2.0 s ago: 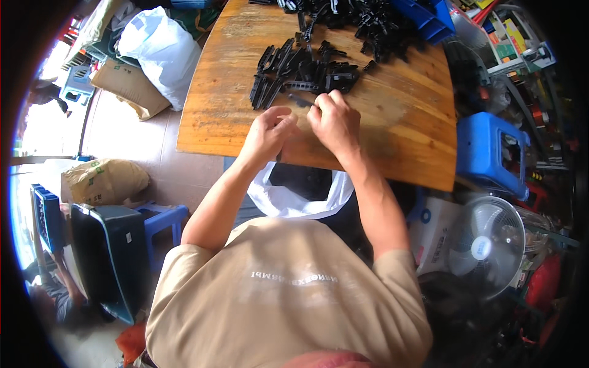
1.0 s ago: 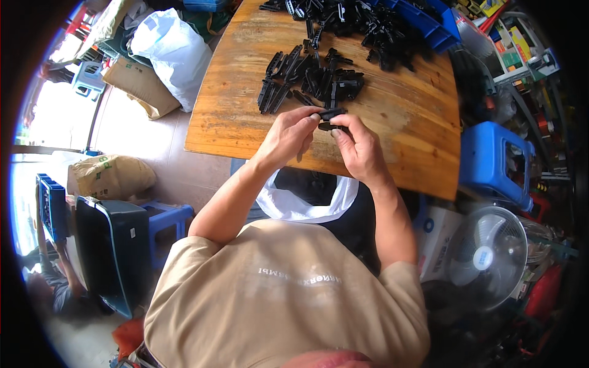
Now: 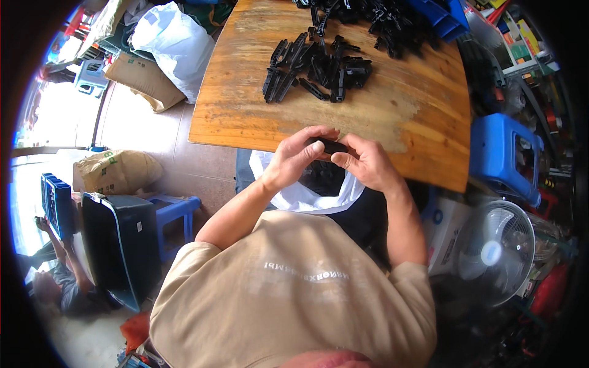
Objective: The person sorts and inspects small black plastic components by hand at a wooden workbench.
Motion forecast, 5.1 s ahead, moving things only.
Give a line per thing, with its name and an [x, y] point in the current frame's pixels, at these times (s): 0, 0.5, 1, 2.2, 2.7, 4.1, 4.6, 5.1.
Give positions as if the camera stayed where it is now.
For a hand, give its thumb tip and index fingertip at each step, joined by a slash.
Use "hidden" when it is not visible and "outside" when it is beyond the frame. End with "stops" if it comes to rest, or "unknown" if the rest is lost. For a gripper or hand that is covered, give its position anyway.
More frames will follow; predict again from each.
long black plastic part: [339, 84] [343, 92] [304, 97] [331, 131] [332, 147] hidden hidden hidden
long black plastic part: hidden hidden hidden [315, 87] [315, 87] [325, 108] [340, 137] [341, 154]
short black plastic clip: hidden hidden hidden hidden hidden [340, 123] [352, 142] hidden
left hand: [321, 143]/[331, 128] [328, 111]/[331, 115] [299, 97]/[315, 97] [337, 145]/[335, 127] [331, 153]/[332, 140] [317, 115]/[324, 115] [341, 152]/[339, 135] [336, 165]/[337, 147]
right hand: [334, 153]/[339, 148] [342, 92]/[346, 89] [344, 96]/[350, 90] [336, 143]/[347, 126] [335, 160]/[346, 149] [346, 127]/[336, 110] [343, 146]/[358, 131] [336, 164]/[348, 155]

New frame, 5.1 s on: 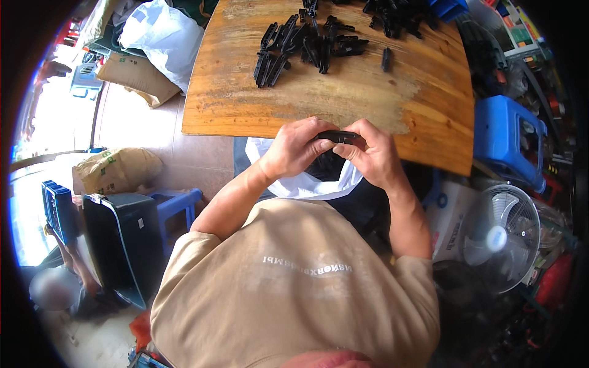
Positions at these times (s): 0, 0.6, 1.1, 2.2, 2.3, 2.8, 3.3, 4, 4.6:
slotted black plastic part: [386, 59] [389, 65] [321, 74] hidden hidden hidden hidden hidden hidden
long black plastic part: hidden hidden hidden [306, 73] [312, 75] [314, 75] [333, 81] [342, 121] [338, 132]
short black plastic clip: hidden hidden hidden [355, 43] [359, 44] [387, 53] stops
left hand: [333, 149]/[334, 131] [301, 83]/[305, 92] [319, 87]/[316, 85] [298, 82]/[308, 81] [302, 84]/[312, 82] [302, 80]/[309, 81] [315, 86]/[325, 92] [338, 132]/[334, 117] [331, 138]/[332, 124]
right hand: [334, 148]/[346, 138] [387, 50]/[397, 49] [335, 76]/[335, 74] [357, 54]/[358, 41] [359, 55]/[362, 45] [350, 57]/[352, 54] [346, 93]/[348, 87] [343, 132]/[354, 115] [339, 147]/[347, 137]

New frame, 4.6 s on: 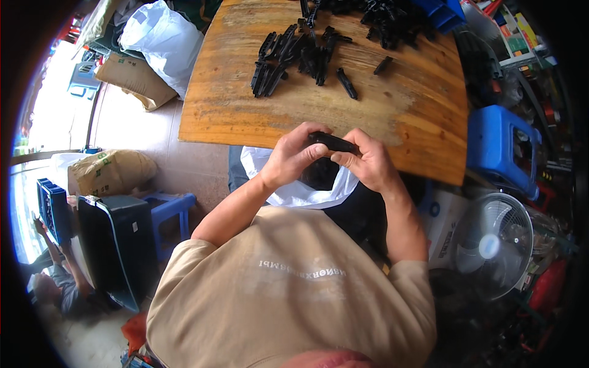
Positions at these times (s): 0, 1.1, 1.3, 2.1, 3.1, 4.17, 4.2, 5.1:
long black plastic part: [347, 83] [312, 89] [312, 83] [338, 132] hidden hidden hidden hidden
long black plastic part: hidden hidden hidden hidden [323, 99] [329, 97] [328, 97] [334, 114]
left hand: [326, 149]/[327, 135] [298, 87]/[303, 101] [297, 82]/[301, 91] [336, 144]/[334, 125] [317, 92]/[323, 95] [316, 92]/[322, 98] [314, 93]/[320, 98] [324, 120]/[333, 115]
right hand: [333, 157]/[342, 148] [352, 47]/[355, 39] [345, 78]/[340, 76] [336, 144]/[345, 127] [350, 91]/[351, 81] [383, 75]/[386, 73] [384, 81]/[389, 81] [341, 126]/[346, 120]

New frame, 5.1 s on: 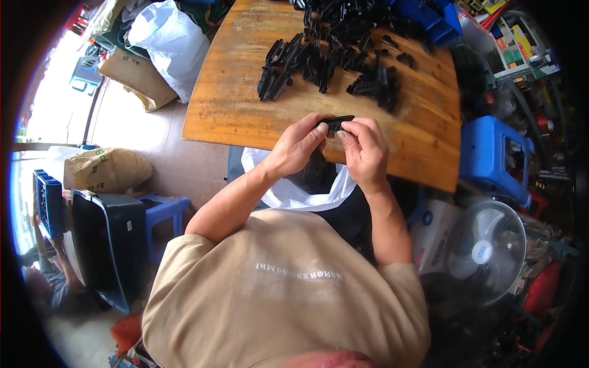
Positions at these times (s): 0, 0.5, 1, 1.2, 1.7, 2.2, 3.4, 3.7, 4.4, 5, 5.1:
long black plastic part: [336, 121] [332, 148] [324, 148] [304, 133] hidden hidden hidden hidden hidden hidden hidden
long black plastic part: hidden hidden hidden hidden [315, 106] [324, 116] [337, 134] [343, 149] hidden hidden hidden
left hand: [326, 125]/[334, 121] [325, 154]/[326, 143] [311, 134]/[320, 131] [294, 114]/[302, 116] [317, 117]/[317, 124] [316, 127]/[318, 133] [335, 147]/[333, 131] [339, 160]/[339, 142] [333, 150]/[329, 138] [333, 120]/[333, 125] [327, 123]/[321, 132]
right hand: [342, 131]/[347, 126] [334, 158]/[343, 146] [326, 156]/[330, 164] [322, 102]/[334, 95] [342, 102]/[341, 96] [338, 117]/[349, 111] [338, 144]/[348, 135] [338, 157]/[351, 145] [364, 101]/[370, 85] [340, 125]/[339, 110] [341, 125]/[340, 111]

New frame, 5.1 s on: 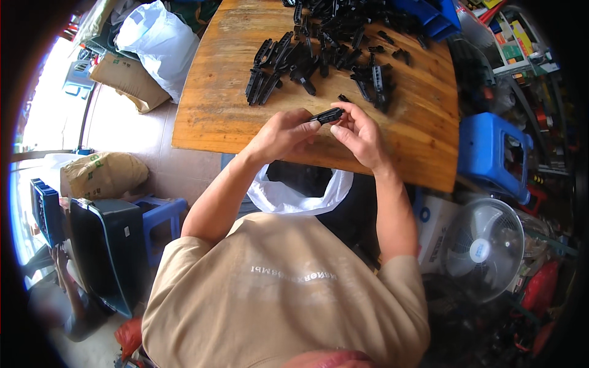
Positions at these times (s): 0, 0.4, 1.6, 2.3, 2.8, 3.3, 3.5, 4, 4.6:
slotted black plastic part: [329, 116] [327, 130] hidden hidden hidden hidden hidden hidden hidden
short black plastic clip: [344, 98] [344, 98] [344, 104] [344, 138] [336, 140] [335, 141] hidden hidden hidden
long black plastic part: [306, 83] [306, 83] [305, 83] [313, 147] [328, 132] [323, 134] [322, 149] [310, 160] hidden
left hand: [318, 126]/[312, 134] [320, 135]/[317, 129] [297, 82]/[303, 76] [316, 154]/[310, 138] [317, 138]/[326, 140] [322, 152]/[319, 134] [317, 156]/[317, 141] [310, 168]/[313, 159] [318, 177]/[321, 163]
right hand: [333, 127]/[332, 112] [331, 137]/[334, 131] [344, 107]/[347, 100] [347, 136]/[344, 124] [339, 144]/[341, 140] [326, 146]/[334, 140] [324, 153]/[335, 143] [323, 174]/[328, 159] [352, 119]/[358, 117]

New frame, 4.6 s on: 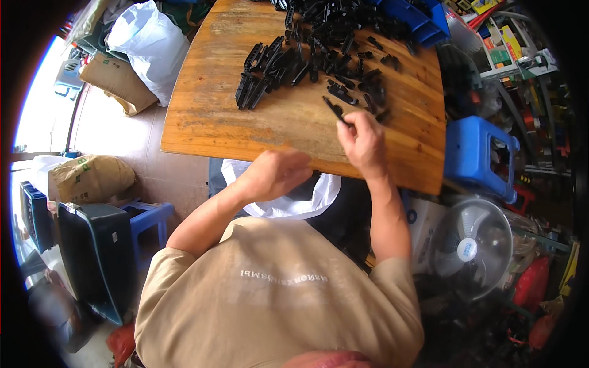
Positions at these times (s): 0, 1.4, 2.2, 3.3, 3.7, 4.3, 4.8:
long black plastic part: [335, 109] [311, 122] [306, 146] hidden hidden hidden hidden
long black plastic part: hidden [330, 108] [330, 108] [323, 119] [318, 139] [319, 163] [310, 157]
short black plastic clip: hidden hidden [383, 116] [327, 132] [330, 147] hidden hidden
left hand: [308, 181]/[311, 167] [312, 130]/[308, 122] [299, 149]/[302, 125] [310, 120]/[309, 135] [318, 151]/[312, 134] [314, 175]/[313, 158] [303, 158]/[310, 137]
right hand: [341, 124]/[347, 123] [315, 134]/[320, 124] [307, 158]/[311, 151] [332, 137]/[333, 127] [322, 146]/[336, 129] [315, 176]/[325, 164] [308, 165]/[310, 156]

